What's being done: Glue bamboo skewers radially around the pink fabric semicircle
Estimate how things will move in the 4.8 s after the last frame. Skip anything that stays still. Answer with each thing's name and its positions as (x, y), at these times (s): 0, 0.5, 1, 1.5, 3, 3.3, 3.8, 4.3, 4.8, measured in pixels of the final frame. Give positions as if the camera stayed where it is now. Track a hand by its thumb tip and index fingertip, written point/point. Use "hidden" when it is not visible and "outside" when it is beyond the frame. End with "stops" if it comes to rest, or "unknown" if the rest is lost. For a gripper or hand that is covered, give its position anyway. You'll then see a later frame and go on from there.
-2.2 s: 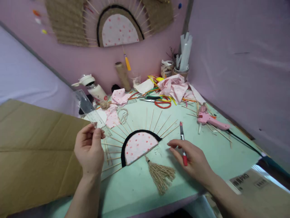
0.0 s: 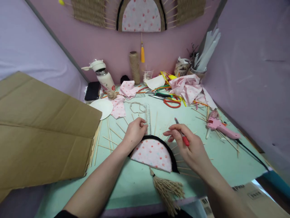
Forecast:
red marker pen: (182, 132) (170, 129) (168, 131) (166, 131) (170, 131) (170, 130) (165, 131) stops
right hand: (174, 131)/(169, 130) (163, 127)/(160, 125) (162, 129)/(160, 127) (161, 129)/(157, 126) (168, 128)/(162, 126) (168, 127)/(164, 128) (163, 128)/(159, 129) stops

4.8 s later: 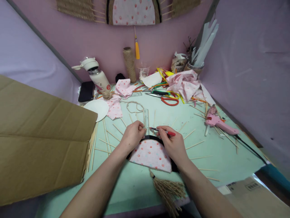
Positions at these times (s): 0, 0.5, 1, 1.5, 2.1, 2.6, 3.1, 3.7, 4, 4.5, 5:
red marker pen: (163, 131) (163, 131) (168, 130) (164, 129) (160, 131) stops
clear plastic ruler: (146, 122) (146, 122) (138, 120) (138, 123) (140, 124) stops
left hand: (144, 129)/(144, 129) (144, 129)/(144, 129) (140, 122)/(138, 121) (140, 130)/(138, 129) (141, 130)/(139, 129) stops
right hand: (160, 128)/(156, 130) (160, 128)/(156, 130) (167, 127)/(162, 126) (160, 127)/(156, 128) (157, 129)/(154, 130) (157, 129)/(153, 130) stops

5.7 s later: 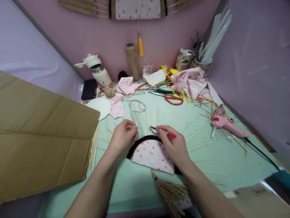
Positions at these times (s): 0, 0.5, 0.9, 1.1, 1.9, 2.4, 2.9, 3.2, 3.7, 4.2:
red marker pen: (163, 131) (161, 135) (160, 135) (159, 135) stops
right hand: (160, 129)/(156, 129) (157, 134)/(154, 132) (157, 135)/(153, 133) (155, 135)/(152, 133) (152, 134)/(149, 133) (152, 134)/(149, 133) (152, 134)/(149, 133) (152, 134)/(149, 133) (152, 134)/(149, 133) (154, 134)/(151, 131)

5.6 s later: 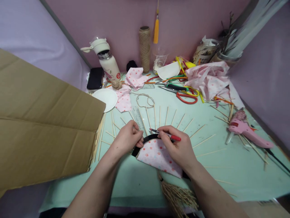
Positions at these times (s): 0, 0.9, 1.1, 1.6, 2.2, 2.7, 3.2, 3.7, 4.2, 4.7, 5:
red marker pen: (165, 134) (159, 134) (159, 134) (159, 134) (160, 134) (161, 134) (163, 135) (164, 137) (163, 137) (157, 138) (155, 139)
clear plastic ruler: (139, 121) (139, 122) (139, 122) (139, 122) (139, 122) (139, 122) (133, 126) stops
left hand: (143, 133)/(139, 129) (144, 133)/(140, 129) (143, 132)/(140, 129) (143, 132)/(139, 129) (142, 132)/(140, 129) (142, 131)/(139, 128) (138, 132)/(133, 132) (138, 135)/(134, 134) stops
right hand: (161, 132)/(158, 132) (155, 133)/(151, 131) (156, 133)/(151, 131) (156, 133)/(151, 131) (156, 132)/(152, 131) (157, 132)/(153, 130) (159, 134)/(154, 131) (160, 135)/(155, 133) (158, 135)/(154, 134) (153, 138)/(148, 135) (151, 138)/(146, 135)

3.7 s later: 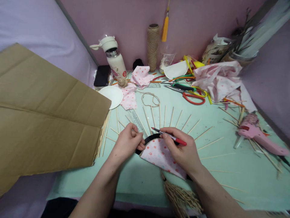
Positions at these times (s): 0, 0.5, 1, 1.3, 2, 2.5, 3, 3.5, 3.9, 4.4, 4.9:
red marker pen: (169, 136) (168, 136) (162, 137) (160, 137) (158, 138) (159, 137) (159, 137) (159, 137) (159, 136) (158, 137) (167, 137)
right hand: (165, 134)/(160, 132) (163, 134)/(159, 132) (158, 136)/(153, 133) (155, 137)/(151, 133) (154, 137)/(151, 133) (155, 136)/(151, 132) (155, 136)/(152, 132) (156, 136)/(151, 132) (156, 136)/(151, 133) (155, 137)/(151, 133) (157, 147)/(153, 138)

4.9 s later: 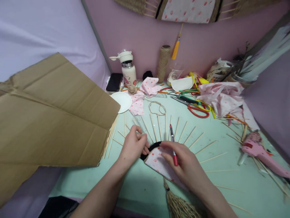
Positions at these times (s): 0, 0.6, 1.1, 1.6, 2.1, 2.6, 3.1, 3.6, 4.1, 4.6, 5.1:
red marker pen: (174, 145) (174, 150) (177, 139) (171, 138) (170, 139) (169, 139) stops
clear plastic ruler: (140, 129) (141, 128) (147, 124) (147, 128) stops
left hand: (147, 135)/(142, 133) (149, 132)/(144, 131) (151, 132)/(147, 129) (151, 139)/(146, 134) stops
right hand: (163, 154)/(159, 144) (160, 165)/(162, 148) (172, 137)/(165, 131) (166, 137)/(162, 133) (165, 138)/(162, 133) (166, 136)/(160, 136) (164, 136)/(158, 136) stops

